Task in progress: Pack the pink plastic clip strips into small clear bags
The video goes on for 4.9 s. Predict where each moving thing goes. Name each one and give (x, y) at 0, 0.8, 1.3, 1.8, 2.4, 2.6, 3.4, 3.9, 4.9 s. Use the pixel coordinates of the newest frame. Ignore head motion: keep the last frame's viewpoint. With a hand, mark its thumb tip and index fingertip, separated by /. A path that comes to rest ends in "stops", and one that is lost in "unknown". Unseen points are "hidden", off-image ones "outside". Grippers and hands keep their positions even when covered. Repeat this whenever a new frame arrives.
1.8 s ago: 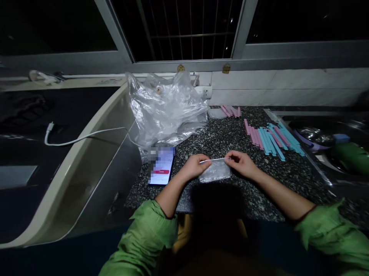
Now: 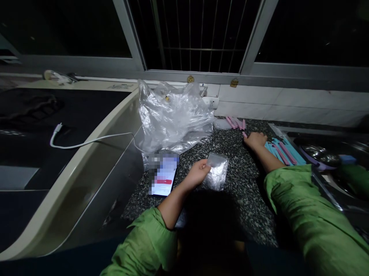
small folded clear plastic bag: (216, 172) (215, 176) (215, 184) (213, 184) (212, 180) (211, 180) (212, 180) (193, 175) (199, 176)
pink plastic clip strip: (245, 136) (233, 160) (224, 176) (221, 175) (221, 175) (220, 173) (221, 174) (198, 167) (203, 167)
left hand: (214, 166)/(216, 167) (213, 167)/(215, 168) (218, 177)/(220, 171) (222, 174)/(218, 175) (215, 167)/(209, 171) (208, 159)/(210, 169) (211, 161)/(211, 170) (189, 156)/(186, 169) (192, 156)/(197, 162)
right hand: (245, 136)/(250, 137) (232, 160)/(233, 160) (222, 175)/(223, 173) (219, 176)/(221, 175) (222, 175)/(224, 173) (222, 175)/(224, 173) (223, 176)/(224, 176) (202, 167)/(203, 166) (208, 168)/(207, 168)

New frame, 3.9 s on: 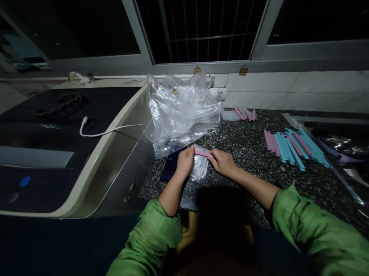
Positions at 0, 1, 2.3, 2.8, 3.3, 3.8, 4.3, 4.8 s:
pink plastic clip strip: (204, 154) (208, 154) (211, 154) (212, 153) (214, 151) (216, 152) (220, 153) (225, 156)
left hand: (196, 146)/(193, 158) (199, 145)/(204, 152) stops
right hand: (208, 157)/(209, 156) (214, 158)/(214, 158) (215, 158)/(214, 155) (218, 157)/(216, 154) (220, 156)/(219, 153) (222, 155)/(221, 153) (226, 155)/(226, 152) (229, 156)/(231, 156)

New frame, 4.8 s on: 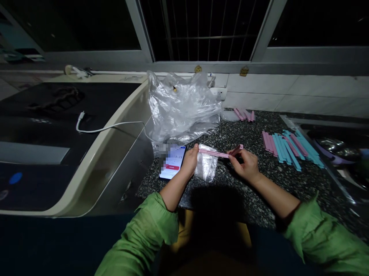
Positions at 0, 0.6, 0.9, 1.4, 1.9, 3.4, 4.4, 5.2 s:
pink plastic clip strip: (225, 155) (228, 156) (229, 155) (231, 155) (231, 155) (237, 150) (230, 157) (228, 157)
left hand: (199, 142)/(204, 151) (199, 142)/(204, 151) (198, 142)/(203, 150) (198, 141)/(203, 150) (198, 141)/(204, 149) (209, 152)/(208, 151) stops

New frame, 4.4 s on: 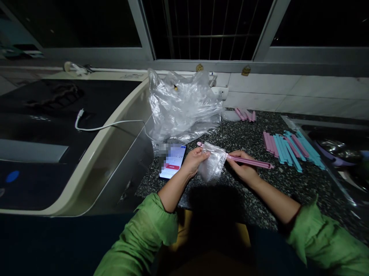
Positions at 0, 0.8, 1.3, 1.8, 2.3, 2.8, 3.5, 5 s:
pink plastic clip strip: (231, 157) (229, 157) (226, 155) (225, 157) (223, 156) (220, 154) (216, 155) (207, 151)
left hand: (213, 153)/(209, 152) (211, 153)/(209, 156) (208, 150)/(205, 154) (211, 151)/(207, 156) (212, 153)/(209, 156) (214, 154)/(210, 157) (214, 156)/(210, 159) (204, 153)/(203, 156)
right hand: (227, 157)/(228, 157) (226, 158)/(226, 157) (231, 156)/(232, 154) (229, 158)/(231, 158) (228, 160)/(228, 157) (225, 161)/(223, 157) (223, 161)/(220, 158) (214, 157)/(212, 154)

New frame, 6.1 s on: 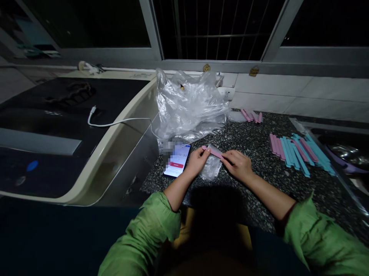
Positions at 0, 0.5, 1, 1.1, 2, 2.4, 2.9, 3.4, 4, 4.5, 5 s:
small folded clear plastic bag: (212, 164) (213, 166) (212, 167) (212, 167) (218, 162) (220, 160) (223, 157) (217, 166) (217, 160) (217, 157) (221, 152)
pink plastic clip strip: (214, 153) (218, 155) (216, 156) (216, 156) (223, 150) (223, 148) (227, 144) (222, 154) (221, 149) (220, 147) (224, 142)
left hand: (210, 149)/(210, 155) (214, 152)/(214, 157) (214, 153)/(213, 156) (214, 153)/(213, 156) (217, 156)/(215, 162) (216, 156)/(213, 164) (218, 159)/(214, 165) (217, 154)/(215, 155) (215, 151)/(214, 152) (212, 148)/(212, 149) (219, 154)/(219, 154)
right hand: (222, 159)/(220, 156) (221, 160)/(220, 158) (220, 161)/(218, 160) (220, 161)/(218, 161) (226, 155)/(225, 155) (227, 153)/(226, 153) (231, 149)/(229, 150) (223, 158)/(222, 154) (222, 160)/(220, 157) (228, 153)/(229, 146) (233, 148)/(232, 146)

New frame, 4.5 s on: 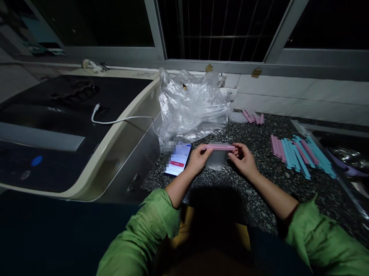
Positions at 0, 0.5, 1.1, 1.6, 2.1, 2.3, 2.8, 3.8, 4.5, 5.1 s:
small folded clear plastic bag: (217, 157) (222, 152) (248, 120) (252, 112) (239, 117) stops
pink plastic clip strip: (221, 147) (226, 143) (257, 119) (261, 115) (248, 115) stops
crumpled clear plastic bag: hidden hidden hidden hidden hidden (219, 110) (217, 107) (259, 160) (258, 164) (287, 152)
left hand: (214, 148)/(213, 149) (220, 154)/(220, 154) (246, 131)/(239, 120) (247, 124)/(245, 114) (239, 126)/(237, 116) (233, 129)/(229, 119) (220, 132)/(215, 121) (229, 147)/(228, 140) (235, 149)/(238, 141) (239, 140)/(241, 137)
right hand: (229, 153)/(230, 146) (234, 149)/(233, 146) (255, 128)/(257, 129) (257, 120)/(260, 124) (254, 111)/(255, 111) (224, 100)/(221, 96) (217, 104)/(213, 95) (270, 192)/(263, 187) (256, 143)/(264, 145) (320, 125)/(309, 125)

